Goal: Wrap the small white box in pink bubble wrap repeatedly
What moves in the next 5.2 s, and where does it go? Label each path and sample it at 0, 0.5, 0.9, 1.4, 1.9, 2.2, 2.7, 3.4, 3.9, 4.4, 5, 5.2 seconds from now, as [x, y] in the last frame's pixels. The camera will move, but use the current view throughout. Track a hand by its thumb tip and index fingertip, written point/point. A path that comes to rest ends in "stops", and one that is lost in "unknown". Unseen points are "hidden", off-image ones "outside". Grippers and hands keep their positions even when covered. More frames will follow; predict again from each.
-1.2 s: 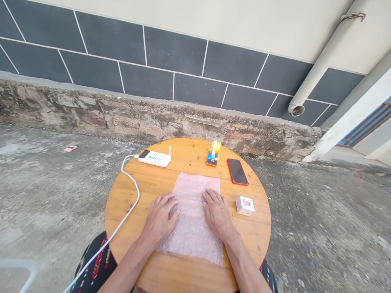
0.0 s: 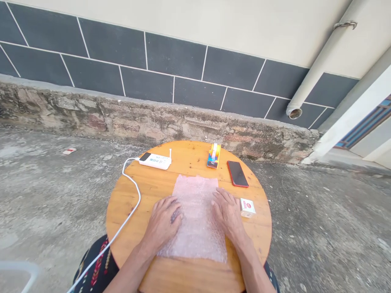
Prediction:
small white box with red logo: [247, 208] [243, 207] [243, 208] [195, 207] stops
left hand: [178, 214]/[183, 207] [178, 214]/[182, 207] [178, 214]/[182, 207] [178, 214]/[182, 207] [178, 213]/[182, 208] [178, 213]/[181, 208] [177, 214]/[182, 207] [177, 214]/[182, 207] [177, 214]/[181, 208] [176, 214]/[182, 207] [168, 210]/[176, 200] [168, 210]/[177, 200]
right hand: [216, 202]/[213, 194] [239, 210]/[238, 197] [240, 210]/[240, 199] [194, 215]/[191, 199] [198, 214]/[192, 199] [198, 214]/[191, 198] [197, 215]/[193, 198] [198, 214]/[194, 198] [214, 202]/[213, 194] [222, 201]/[218, 195] [220, 205]/[216, 198] [219, 205]/[215, 199]

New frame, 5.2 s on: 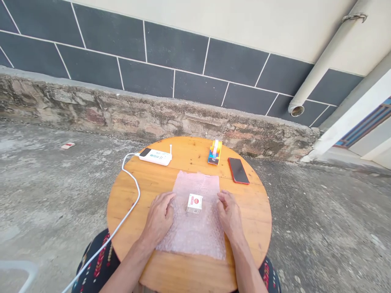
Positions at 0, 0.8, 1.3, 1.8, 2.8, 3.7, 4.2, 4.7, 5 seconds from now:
pink bubble wrap sheet: [194, 214] [194, 214] [194, 214] [194, 214] [194, 214] [194, 211] [194, 202] [196, 195] [197, 195]
left hand: [169, 206]/[178, 196] [165, 197]/[168, 189] [167, 199]/[172, 193] [172, 205]/[178, 200] [180, 213]/[187, 212] [176, 210]/[183, 207] [180, 210]/[185, 206] [184, 198]/[186, 201] [185, 194]/[187, 197]
right hand: [220, 201]/[216, 196] [220, 201]/[217, 196] [219, 201]/[215, 196] [220, 200]/[216, 195] [199, 211]/[196, 196] [199, 249]/[192, 245] [203, 226]/[196, 230] [205, 198]/[204, 192] [209, 196]/[208, 192]

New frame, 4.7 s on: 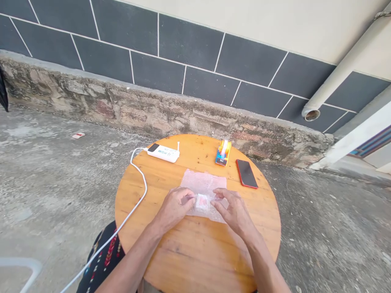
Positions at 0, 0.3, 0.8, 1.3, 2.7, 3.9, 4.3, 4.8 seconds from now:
left hand: [192, 199]/[194, 202] [193, 195]/[195, 198] [197, 196]/[198, 198] [195, 198]/[197, 200] [187, 210]/[182, 211] [192, 205]/[188, 207] [192, 202]/[188, 205] [192, 200]/[190, 192]
right hand: [214, 201]/[213, 194] [217, 198]/[216, 194] [218, 201]/[216, 195] [223, 202]/[217, 198] [208, 209]/[202, 203] stops

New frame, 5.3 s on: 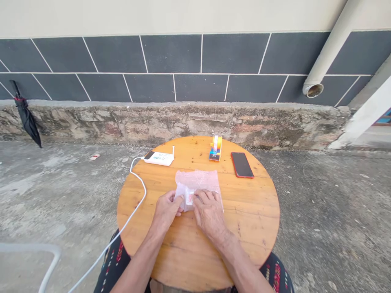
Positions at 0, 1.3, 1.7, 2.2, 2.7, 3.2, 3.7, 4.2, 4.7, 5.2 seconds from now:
left hand: [183, 196]/[182, 193] [188, 201]/[190, 201] [187, 201]/[193, 202] [187, 202]/[196, 204] [188, 202]/[192, 208] [187, 202]/[189, 208] [187, 203]/[194, 205] stops
right hand: [196, 204]/[190, 198] [197, 205]/[190, 200] [196, 205]/[191, 199] [198, 205]/[193, 190] [198, 206]/[192, 191] [205, 200]/[200, 188] [216, 198]/[220, 189] [213, 203]/[217, 190] [218, 201]/[219, 190] [215, 205]/[214, 197]

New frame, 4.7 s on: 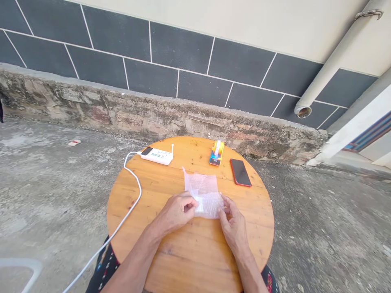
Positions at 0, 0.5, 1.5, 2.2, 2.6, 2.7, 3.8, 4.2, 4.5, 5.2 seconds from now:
right hand: [221, 208]/[221, 197] [216, 212]/[216, 203] [216, 212]/[216, 202] [211, 218]/[210, 205] [213, 216]/[209, 210] [214, 215]/[211, 209] [219, 211]/[215, 207] [221, 210]/[218, 203] [221, 209]/[217, 203] [211, 204]/[201, 203]

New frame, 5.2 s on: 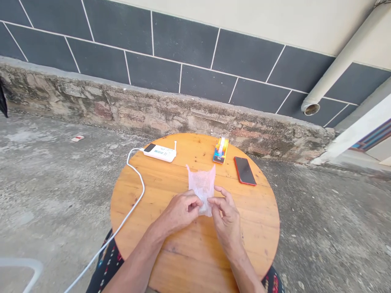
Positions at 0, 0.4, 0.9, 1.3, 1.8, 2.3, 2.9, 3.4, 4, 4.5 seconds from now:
left hand: [194, 207]/[201, 212] [194, 207]/[200, 212] [194, 208]/[201, 211] [198, 203]/[195, 211] [195, 210]/[200, 212] [196, 209]/[204, 213] [193, 212]/[202, 211] [198, 205]/[201, 199] [196, 205]/[200, 197] [195, 205]/[199, 195]
right hand: [216, 204]/[206, 202] [211, 202]/[201, 201] [206, 213]/[205, 192] [209, 214]/[208, 192] [210, 209]/[205, 206] [211, 207]/[209, 210] [206, 208]/[201, 210] [214, 222]/[201, 209] [209, 210]/[203, 214] [214, 195]/[207, 189]

